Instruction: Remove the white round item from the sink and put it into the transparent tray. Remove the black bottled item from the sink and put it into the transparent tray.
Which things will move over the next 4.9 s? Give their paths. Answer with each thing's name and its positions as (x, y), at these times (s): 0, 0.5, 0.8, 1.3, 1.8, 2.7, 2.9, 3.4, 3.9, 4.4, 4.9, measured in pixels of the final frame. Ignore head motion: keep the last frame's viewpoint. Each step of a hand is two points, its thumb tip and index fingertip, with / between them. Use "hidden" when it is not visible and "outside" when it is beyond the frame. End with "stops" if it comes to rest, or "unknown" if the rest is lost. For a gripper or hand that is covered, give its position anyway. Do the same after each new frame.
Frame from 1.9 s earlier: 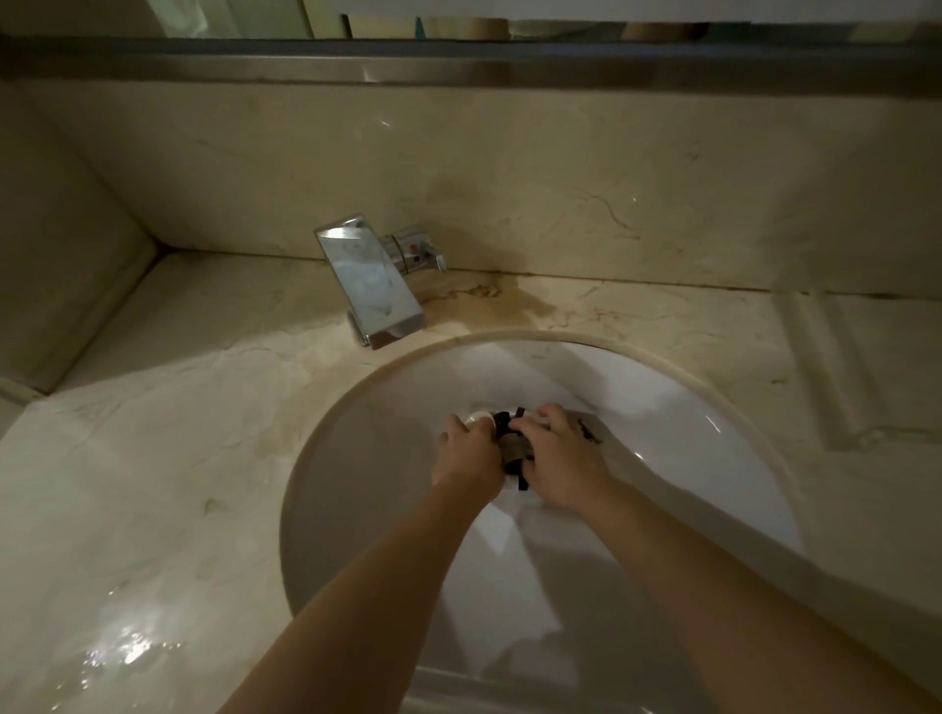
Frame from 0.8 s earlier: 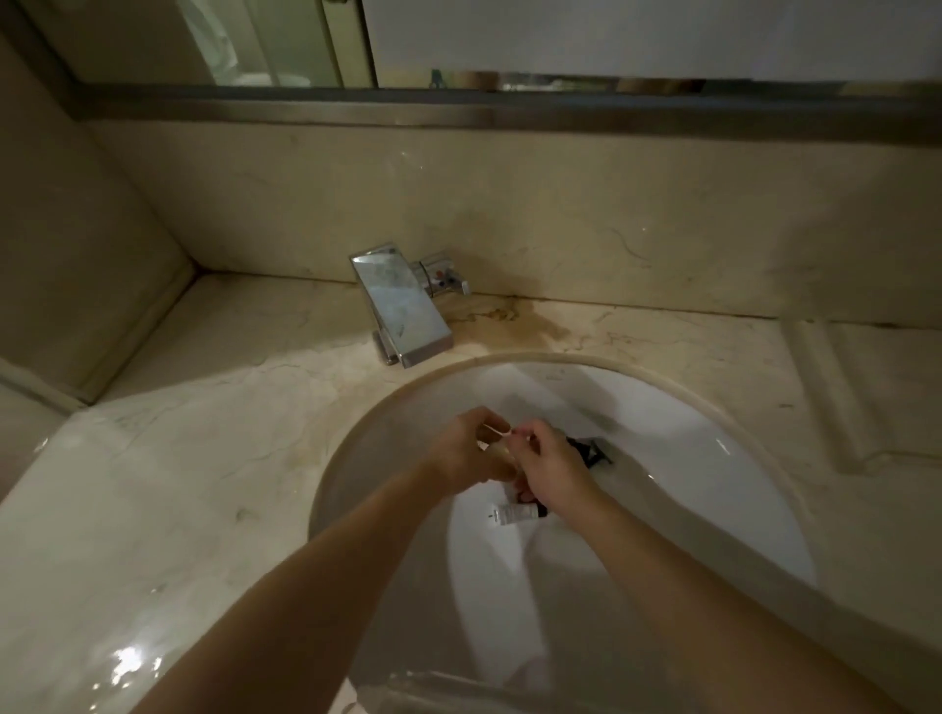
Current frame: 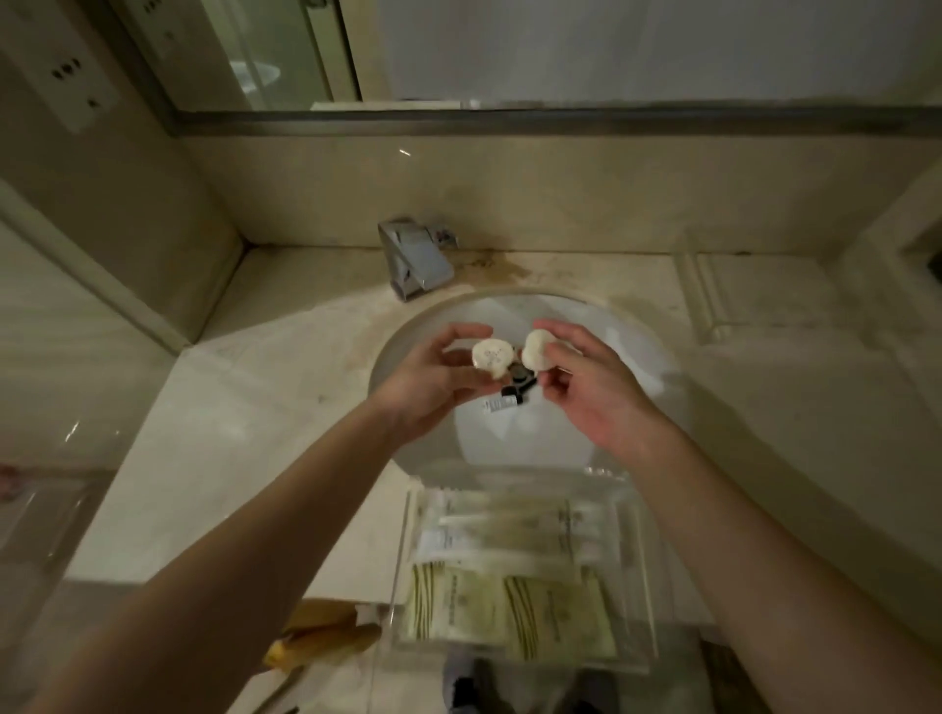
white round soap: (492, 356) (499, 445) (533, 485) (537, 502) (551, 619) (598, 631) stops
white round soap: (539, 350) (551, 436) (579, 469) (600, 524) (588, 577) hidden hidden (601, 580) stops
left hand: (492, 384)/(494, 343) (508, 458)/(501, 433) (540, 492)/(529, 472) (545, 520)/(542, 494) (545, 644)/(561, 606) (530, 643)/(526, 592) (527, 631)/(525, 568) (526, 549)/(508, 522) (475, 396)/(468, 392) (514, 369)/(495, 387) (496, 380)/(481, 381)
right hand: (541, 350)/(534, 327) (562, 452)/(553, 434) (585, 502)/(565, 437) (596, 532)/(582, 498) (593, 586)/(567, 562) (602, 623)/(591, 605) (608, 624)/(603, 605) (583, 543)/(583, 536) (548, 415)/(548, 405) (533, 374)/(532, 355) (539, 369)/(539, 361)

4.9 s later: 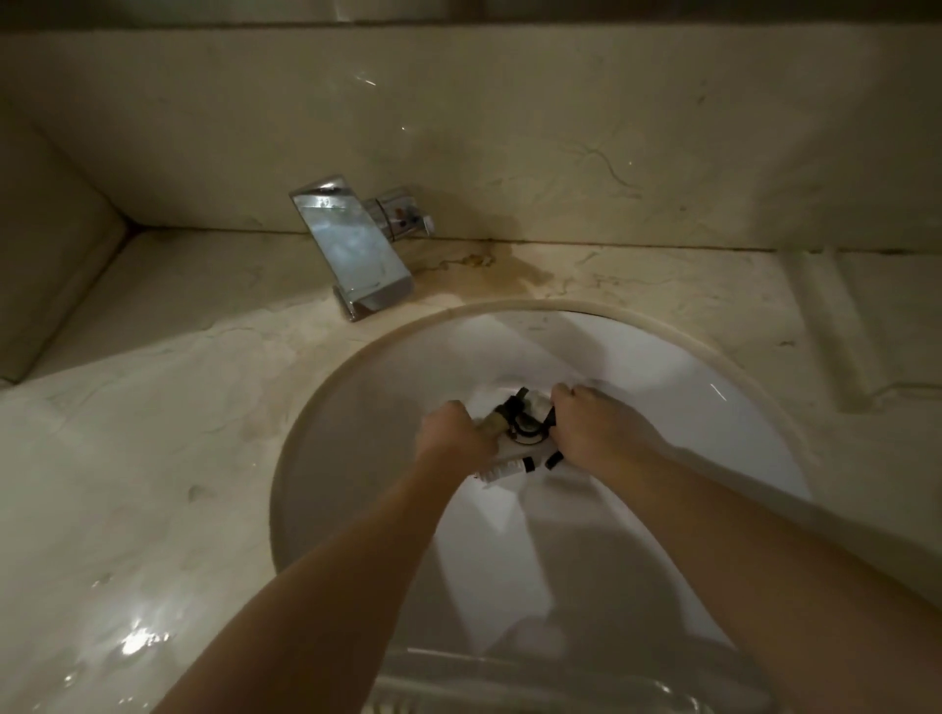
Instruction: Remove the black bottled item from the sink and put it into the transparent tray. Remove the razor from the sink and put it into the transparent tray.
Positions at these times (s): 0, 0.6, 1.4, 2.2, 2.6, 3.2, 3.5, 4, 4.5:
small black bottle: (497, 420) (494, 452) outside outside outside outside stops
small black bottle: (542, 408) (587, 431) outside outside outside stops
small white tube with black cap: (505, 470) (505, 470) (505, 470) (505, 470) (505, 470) (505, 470) (505, 470) (515, 472) (523, 475)
dark disposable razor: (556, 458) (556, 458) (556, 458) (556, 458) (556, 458) (556, 458) (556, 458) (586, 431) (577, 445)
left hand: (495, 435)/(473, 433) (468, 488)/(446, 460) outside outside outside (459, 541)/(445, 518) (490, 479)/(479, 464) (507, 473)/(490, 455) (524, 491)/(500, 479)
right hand: (559, 417)/(559, 403) (609, 448)/(606, 439) outside outside outside (600, 630)/(608, 595) (581, 498)/(577, 459) (557, 468)/(556, 468) (585, 491)/(586, 458)

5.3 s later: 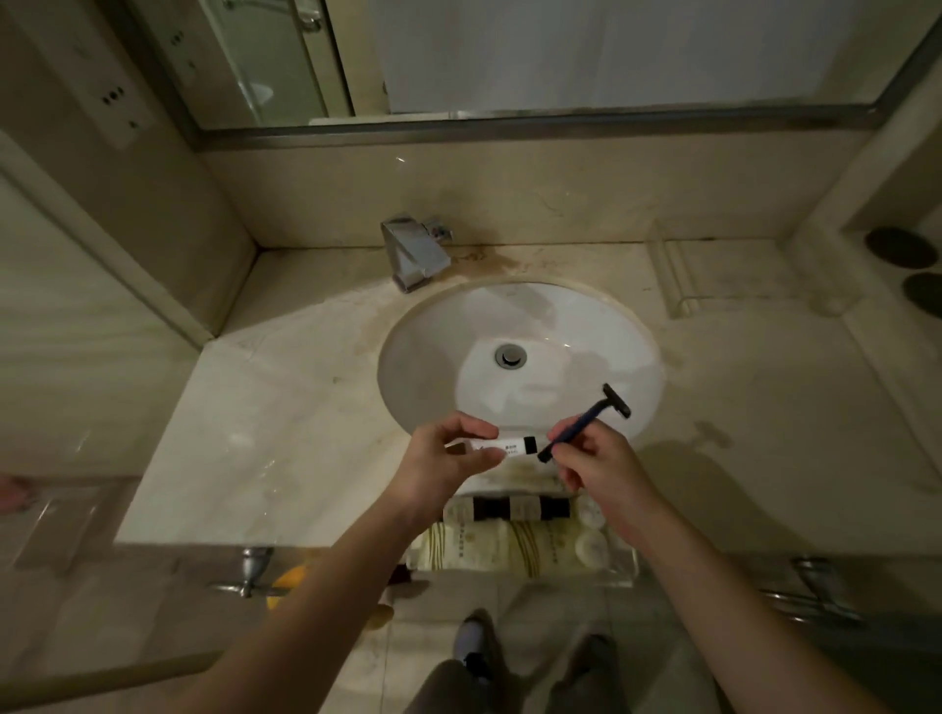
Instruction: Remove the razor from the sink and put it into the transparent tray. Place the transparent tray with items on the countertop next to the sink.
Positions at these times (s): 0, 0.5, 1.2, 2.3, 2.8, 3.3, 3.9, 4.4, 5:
small white tube with black cap: (503, 446) (498, 545) (737, 294) stops
dark disposable razor: (583, 421) (585, 497) (536, 502) outside stops
transparent tray with toiletry packets: (523, 508) (523, 508) (523, 508) (523, 508) (521, 504) (638, 448) (746, 386) (742, 361) (716, 335)
left hand: (501, 454)/(495, 438) (491, 548)/(492, 533) (511, 512)/(517, 503) (415, 483)/(401, 478) (420, 485)/(420, 498) (555, 415)/(556, 423) (681, 355)/(685, 359) (681, 323)/(682, 330) (656, 308)/(655, 310)
right hand: (556, 450)/(548, 441) (567, 491)/(560, 496) (528, 492)/(517, 508) (599, 484)/(611, 485) (626, 492)/(629, 504) (765, 453)/(764, 460) (868, 383)/(882, 381) (847, 357)/(864, 358) (807, 337)/(802, 344)

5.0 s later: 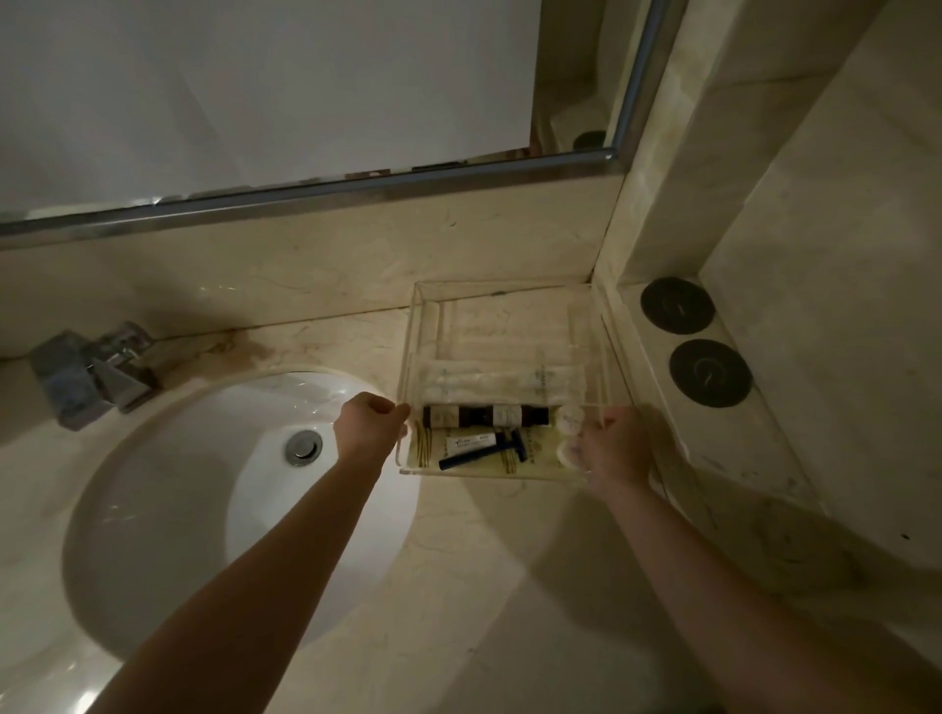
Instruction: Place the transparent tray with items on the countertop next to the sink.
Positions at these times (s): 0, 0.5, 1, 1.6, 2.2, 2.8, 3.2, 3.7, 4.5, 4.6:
dark disposable razor: (483, 452) (483, 452) (483, 452) (483, 452) (486, 418) (487, 414) (494, 408) stops
transparent tray with toiletry packets: (497, 420) (500, 392) (500, 377) (500, 384) (500, 389) (500, 389) (499, 391) (502, 376) (501, 374) (502, 368)
left hand: (407, 410)/(401, 416) (380, 388)/(397, 419) (427, 399)/(414, 394) (459, 418)/(400, 403) (462, 423)/(451, 406) (471, 411)/(434, 389) (460, 424)/(388, 391) (431, 394)/(411, 406) (473, 402)/(399, 374) (474, 391)/(400, 367)
right hand: (581, 423)/(582, 427) (597, 412)/(592, 423) (583, 404)/(603, 399) (573, 431)/(609, 410) (526, 426)/(521, 399) (514, 442)/(502, 403) (547, 437)/(543, 437) (569, 425)/(566, 428) (515, 445)/(518, 415) (504, 448)/(517, 411)

